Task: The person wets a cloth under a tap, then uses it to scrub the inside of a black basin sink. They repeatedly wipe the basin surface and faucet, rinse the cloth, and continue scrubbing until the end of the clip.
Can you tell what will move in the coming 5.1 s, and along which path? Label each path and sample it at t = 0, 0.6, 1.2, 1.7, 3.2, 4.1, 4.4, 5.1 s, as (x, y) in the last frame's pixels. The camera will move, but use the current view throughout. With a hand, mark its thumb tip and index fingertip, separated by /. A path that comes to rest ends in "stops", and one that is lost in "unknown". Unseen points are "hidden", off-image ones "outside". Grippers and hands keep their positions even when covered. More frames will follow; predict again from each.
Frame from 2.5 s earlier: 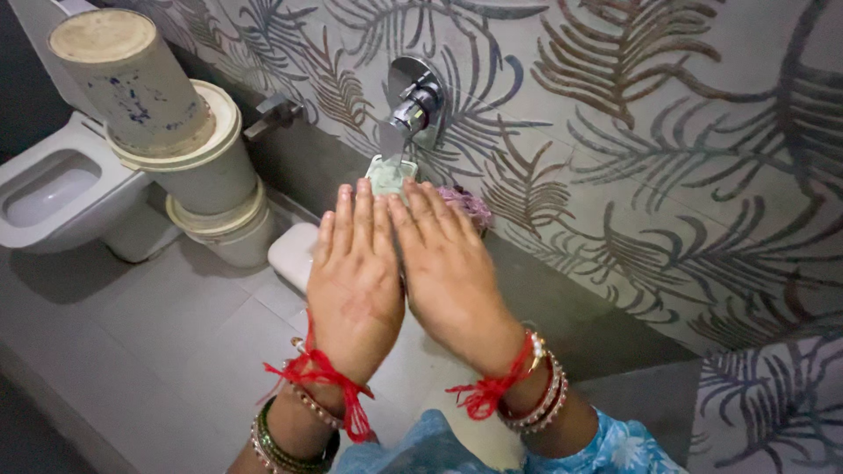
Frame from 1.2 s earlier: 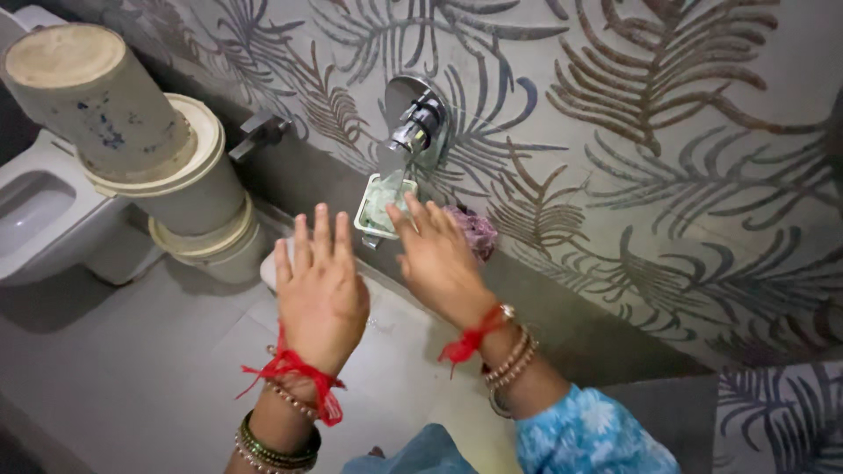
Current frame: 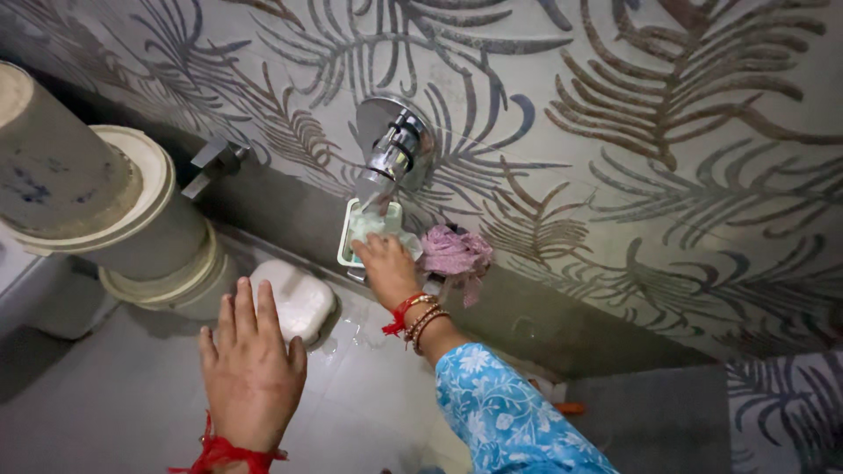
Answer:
pale green scrubbing cloth: (379, 229) (376, 228) (346, 302) (381, 280) (386, 312) (390, 308) (393, 325) (449, 369)
white plastic soap tub: (367, 234) (365, 231) (336, 300) (346, 297) (378, 311) (398, 312) (396, 319) (443, 345)
left hand: (294, 338)/(257, 282) (294, 334)/(261, 282) (297, 302)/(327, 295) (313, 310)/(335, 301) (340, 321)/(359, 311) (356, 314)/(378, 310) (355, 318)/(380, 315) (392, 365)/(427, 348)
right hand: (374, 262)/(355, 243) (376, 260)/(362, 247) (342, 359)/(336, 340) (335, 331)/(321, 295) (384, 374)/(370, 308) (400, 316)/(379, 283) (390, 371)/(385, 307) (453, 381)/(437, 360)

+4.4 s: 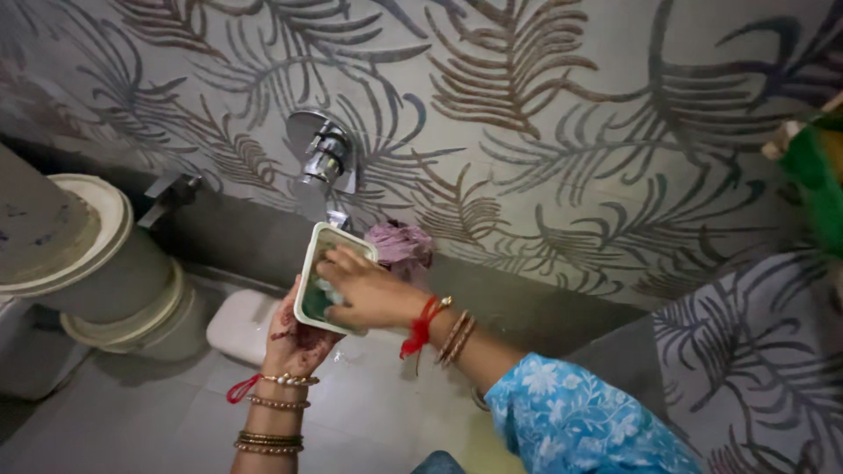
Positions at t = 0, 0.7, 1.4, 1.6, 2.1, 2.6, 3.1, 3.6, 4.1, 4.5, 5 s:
pale green scrubbing cloth: (332, 282) (376, 303) (374, 304) (373, 277) (411, 237) (413, 240) (426, 251) (451, 268) (517, 333) (600, 381) (726, 456)
white plastic soap tub: (335, 278) (372, 289) (382, 292) (378, 287) (326, 262) (331, 247) (316, 244) (329, 231) stops
left hand: (298, 279)/(320, 275) (327, 302)/(359, 291) (346, 299)/(370, 300) (336, 295)/(359, 290) (304, 263)/(302, 254) (314, 246)/(309, 239) (297, 246)/(285, 245) (305, 239)/(277, 242) (417, 285)/(407, 273) (494, 322)/(481, 305) (627, 384)/(614, 365)
right hand: (331, 318)/(324, 268) (381, 312)/(362, 292) (376, 324)/(362, 297) (376, 287)/(361, 272) (410, 233)/(415, 215) (415, 235)/(416, 220) (432, 246)/(432, 230) (458, 265)/(456, 248) (526, 333)/(519, 316) (611, 383)/(601, 356) (743, 463)/(728, 424)

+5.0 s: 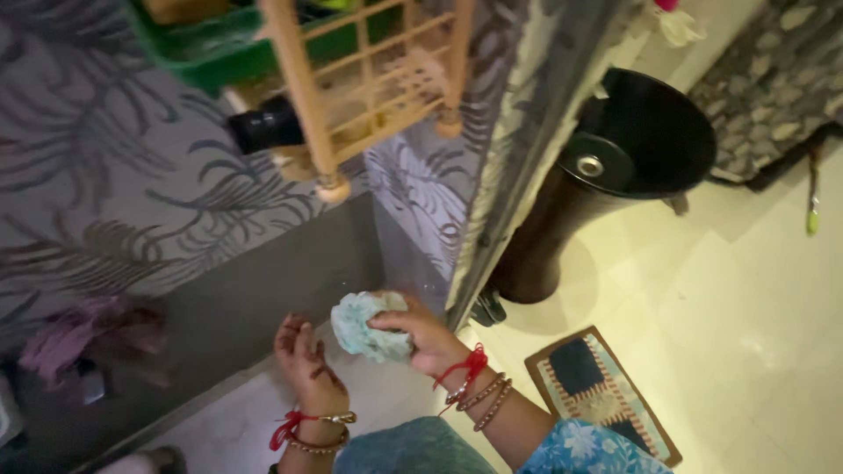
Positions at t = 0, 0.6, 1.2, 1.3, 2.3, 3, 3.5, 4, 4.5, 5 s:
pale green scrubbing cloth: (369, 325) (499, 256) (636, 192) (658, 180) (701, 93) (654, 98) (645, 125) (615, 150) (591, 163) (617, 90)
flat chrome faucet lever: hidden (575, 35) (575, 35) (575, 35) (575, 35) (575, 35) (593, 76) (620, 66) (625, 53) (631, 37)
left hand: (306, 326)/(291, 320) (445, 274)/(444, 262) (578, 196)/(573, 188) (588, 180)/(578, 172) (575, 123)/(561, 123) (598, 66)/(578, 55) (638, 67)/(632, 26) (652, 50)/(624, 42) (633, 51)/(612, 41) (582, 90)/(552, 88)
right hand: (375, 322)/(363, 299) (513, 257)/(510, 228) (648, 190)/(638, 171) (669, 178)/(658, 161) (709, 87)/(698, 77) (659, 90)/(645, 88) (644, 117)/(629, 117) (603, 137)/(596, 139) (574, 146)/(565, 143) (621, 85)/(612, 77)

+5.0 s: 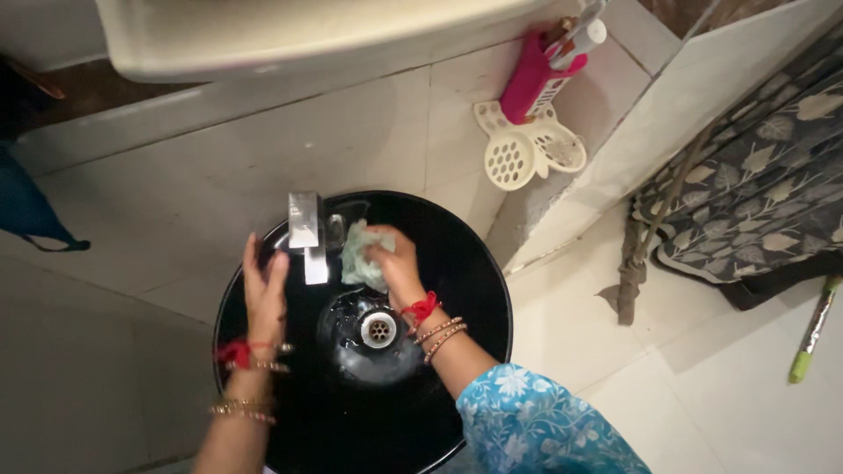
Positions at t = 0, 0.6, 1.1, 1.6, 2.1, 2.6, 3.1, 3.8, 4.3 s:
pale green scrubbing cloth: (362, 254) (306, 224) (312, 211) (309, 210) (325, 238) (317, 252) (302, 265) (329, 243) (338, 234)
left hand: (280, 255)/(253, 233) (285, 247)/(302, 233) (286, 248)/(304, 237) (280, 249)/(302, 235) (283, 238)/(305, 222) (288, 234)/(309, 218) (279, 215)/(267, 191) (313, 226)/(283, 191) (327, 225)/(294, 188)
right hand: (368, 250)/(366, 234) (305, 246)/(304, 219) (319, 240)/(308, 231) (318, 234)/(308, 222) (324, 213)/(323, 193) (317, 268)/(315, 248) (309, 276)/(295, 258) (332, 237)/(330, 220) (335, 215)/(329, 197)

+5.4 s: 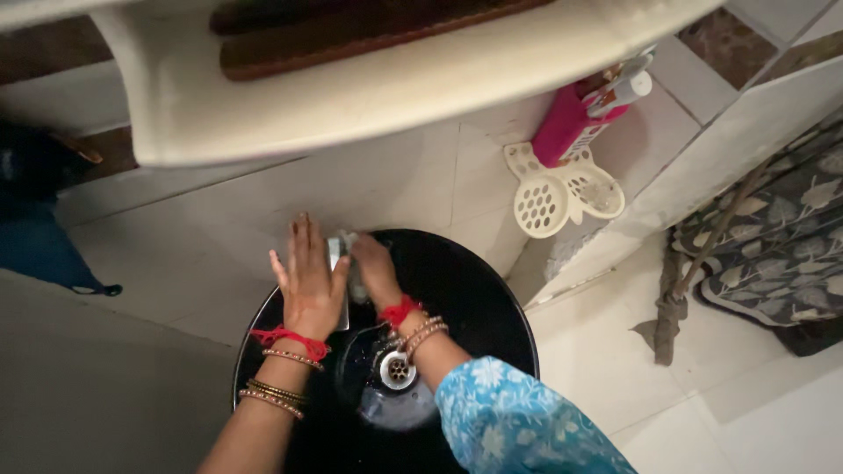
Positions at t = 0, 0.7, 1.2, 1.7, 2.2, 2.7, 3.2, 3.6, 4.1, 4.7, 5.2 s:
pale green scrubbing cloth: (354, 270) (356, 322) (358, 332) (352, 323) (355, 329) (353, 338) (363, 328) (352, 331) (353, 325) (332, 326) (319, 274)
left hand: (346, 261)/(313, 220) (350, 263)/(318, 225) (349, 260)/(318, 222) (347, 260)/(317, 223) (344, 257)/(315, 220) (344, 257)/(316, 220) (347, 259)/(319, 222) (345, 260)/(317, 223) (323, 323)/(309, 312) (318, 329)/(303, 307) (323, 274)/(320, 251)
right hand: (354, 243)/(344, 238) (349, 279)/(343, 285) (334, 297)/(330, 290) (353, 277)/(350, 286) (342, 281)/(331, 287) (332, 303)/(333, 290) (344, 293)/(345, 297) (339, 298)/(337, 281) (372, 277)/(363, 290) (349, 322)/(344, 324) (383, 299)/(378, 290)

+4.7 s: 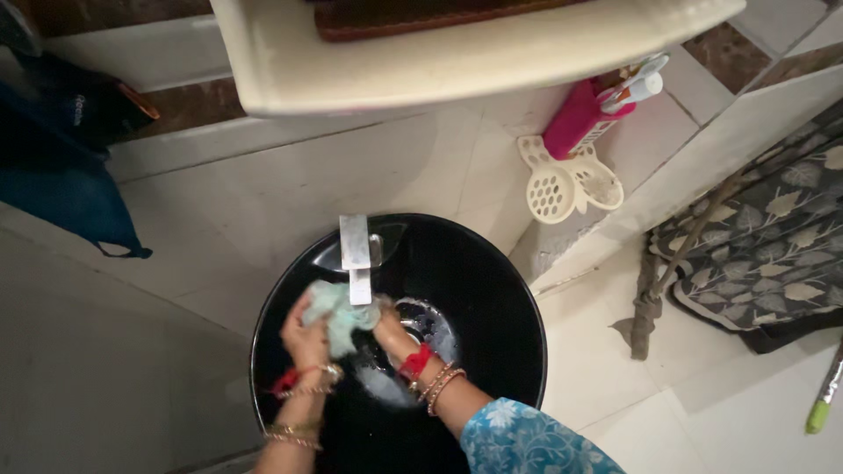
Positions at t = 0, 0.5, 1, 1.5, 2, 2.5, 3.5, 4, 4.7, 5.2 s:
pale green scrubbing cloth: (340, 311) (330, 258) (331, 271) (369, 333) (397, 258) (353, 219) (359, 216) (367, 294) (353, 299) (357, 282)
left hand: (326, 314)/(310, 292) (334, 258)/(331, 236) (331, 280)/(334, 251) (359, 318)/(358, 300) (323, 273)/(313, 261) (367, 236)/(353, 200) (366, 237)/(353, 204) (366, 238)/(355, 208) (366, 244)/(359, 221) (362, 243)/(353, 220)
right hand: (358, 306)/(351, 309) (394, 283)/(387, 275) (396, 281)/(389, 272) (368, 309)/(366, 281) (397, 254)/(399, 251) (360, 199)/(346, 201) (367, 228)/(359, 217) (348, 306)/(362, 255) (357, 303)/(361, 292) (339, 304)/(344, 277)

